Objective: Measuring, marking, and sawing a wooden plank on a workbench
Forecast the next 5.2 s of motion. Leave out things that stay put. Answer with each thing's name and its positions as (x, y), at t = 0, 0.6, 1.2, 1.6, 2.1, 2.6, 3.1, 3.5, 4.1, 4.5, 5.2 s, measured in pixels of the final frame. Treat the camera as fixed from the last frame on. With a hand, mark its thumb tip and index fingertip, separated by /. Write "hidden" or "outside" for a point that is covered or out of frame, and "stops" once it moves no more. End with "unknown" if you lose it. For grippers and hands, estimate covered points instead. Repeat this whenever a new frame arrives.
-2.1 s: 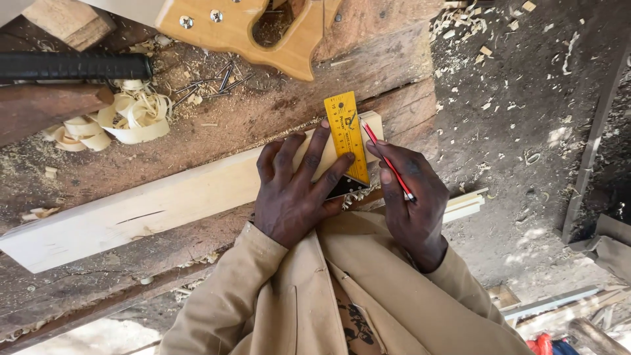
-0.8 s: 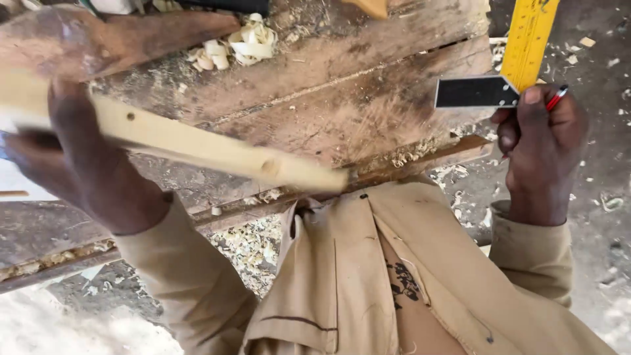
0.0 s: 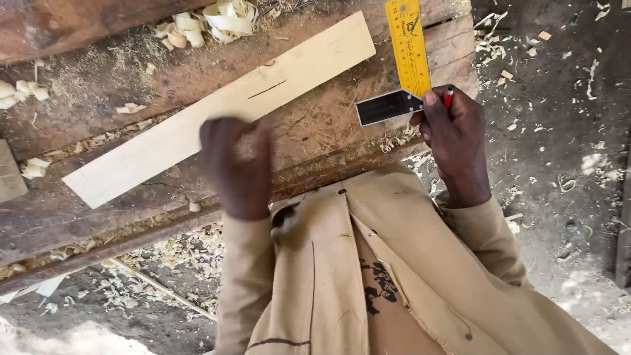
pale wooden plank: (225, 108) (233, 126) (236, 122) (244, 119) (245, 120) (254, 137) (258, 147) (256, 148) (252, 148) (248, 149) (221, 115)
yellow try square with black handle: (409, 59) (353, 84) (324, 65) (321, 65) (318, 64) (326, 87) (327, 98) (326, 99) (328, 94) (332, 92) (325, 57)
red pencil: (449, 99) (403, 117) (406, 106) (413, 85) (378, 101) (440, 104) (433, 107) (419, 108) (406, 104) (368, 85) (369, 78)
left hand: (261, 118)/(254, 120) (315, 91)/(322, 70) (345, 112)/(345, 69) (343, 102)/(354, 67) (341, 106)/(354, 65) (344, 136)/(359, 97) (361, 143)/(357, 105) (362, 139)/(357, 105) (357, 139)/(357, 103) (357, 142)/(357, 101) (321, 132)/(307, 111)
right hand: (429, 91)/(419, 104) (396, 109)/(390, 121) (427, 76)/(401, 92) (435, 73)/(419, 68) (389, 101)/(388, 92) (466, 82)/(439, 95) (459, 94)/(437, 99) (434, 103)/(434, 100) (426, 106)/(413, 88) (394, 107)/(387, 82) (375, 100)/(371, 92)

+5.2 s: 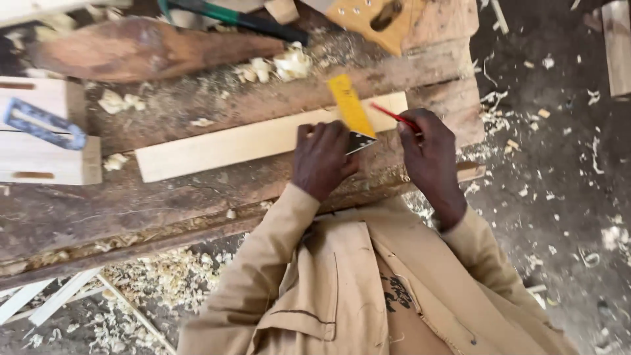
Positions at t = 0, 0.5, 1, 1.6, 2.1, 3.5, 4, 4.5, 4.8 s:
pale wooden plank: (271, 137) (267, 139) (326, 95) (393, 74) (397, 76) hidden hidden (381, 74) (372, 63)
yellow try square with black handle: (353, 113) (164, 104) (164, 104) (190, 86) (87, 90) hidden hidden hidden hidden
red pencil: (394, 116) (266, 84) stops
hand saw with wooden handle: hidden outside (542, 37) (572, 106) (565, 118) (558, 138) (569, 142) (574, 139) (595, 71)
left hand: (354, 152)/(344, 133) (262, 153)/(235, 120) (367, 112)/(352, 73) (236, 90)/(210, 77) (136, 101)/(112, 103) unknown
right hand: (402, 121)/(399, 116) (366, 46)/(370, 35) (554, 91)/(567, 91) (581, 184)/(589, 177) (565, 188)/(575, 180) (614, 218)/(593, 198) (611, 215)/(594, 196) (619, 215)/(608, 195) (620, 130)/(610, 109)

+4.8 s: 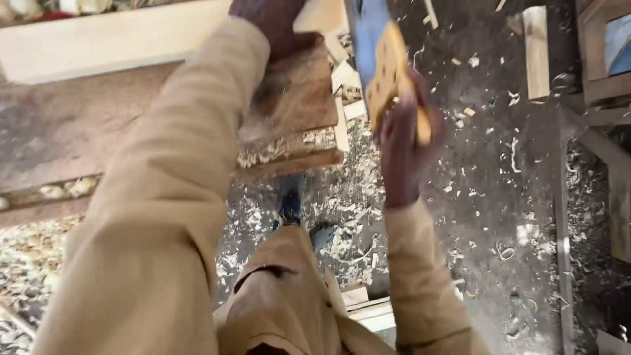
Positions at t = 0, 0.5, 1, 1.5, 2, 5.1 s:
pale wooden plank: (177, 30) (165, 38) (169, 43) (169, 35) (199, 39) (187, 37)
hand saw with wooden handle: (378, 44) (374, 102) (371, 91) (352, 57) (352, 12) (381, 182)
left hand: (308, 52)/outside (293, 56)/outside (292, 59)/outside (293, 55)/outside stops
right hand: (409, 121)/(406, 96) (417, 208)/(417, 179) (412, 182)/(409, 154) (387, 110)/(381, 87) (395, 66)/(395, 35) (411, 278)/(413, 256)

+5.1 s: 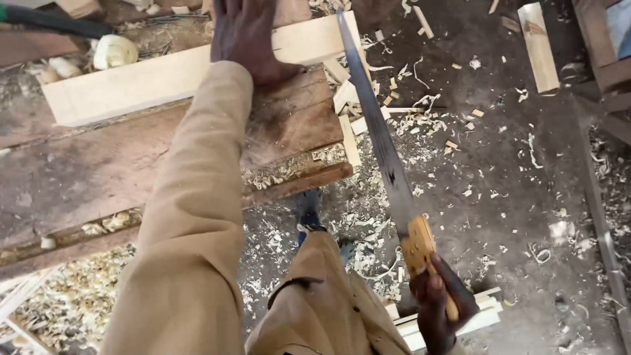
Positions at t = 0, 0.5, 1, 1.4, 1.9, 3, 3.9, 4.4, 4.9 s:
pale wooden plank: (202, 69) (199, 70) (196, 71) (194, 71) (225, 89) (209, 72) (216, 73) (212, 73) (200, 86)
hand saw with wooden handle: (394, 177) (389, 174) (386, 168) (360, 18) (443, 95) (420, 132) (399, 127) (411, 116) (392, 102)
right hand: (435, 267)/(435, 246) (426, 265)/(425, 245) (414, 258)/(416, 246) (416, 81)/(405, 55) (479, 177)/(475, 149) (467, 241)/(456, 209) (457, 223)/(442, 200) (469, 213)/(455, 189) (456, 186)/(440, 163)

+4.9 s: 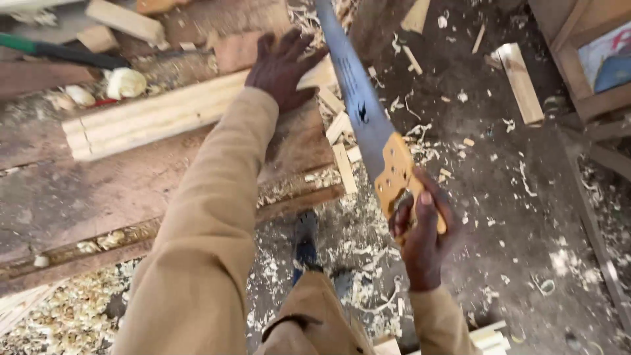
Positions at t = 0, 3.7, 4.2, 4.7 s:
hand saw with wooden handle: (369, 118) (341, 72) (350, 88) (345, 87)
right hand: (426, 193)/(412, 173) (381, 126)/(373, 104) (392, 158)/(386, 137) (394, 161)/(385, 144)

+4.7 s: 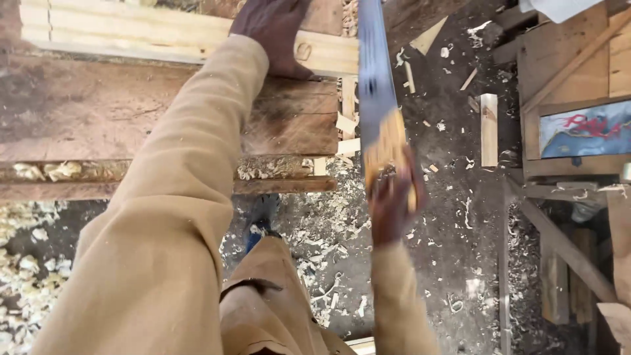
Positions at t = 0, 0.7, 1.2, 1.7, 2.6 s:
pale wooden plank: hidden (199, 39) (202, 53) outside (189, 87)
hand saw with wooden handle: (379, 89) (383, 83) (440, 201) (422, 236) (411, 211)
right hand: (403, 175)/(400, 156) (403, 153)/(398, 135) (451, 277)/(452, 251) (431, 291)/(433, 272) (422, 285)/(424, 264)

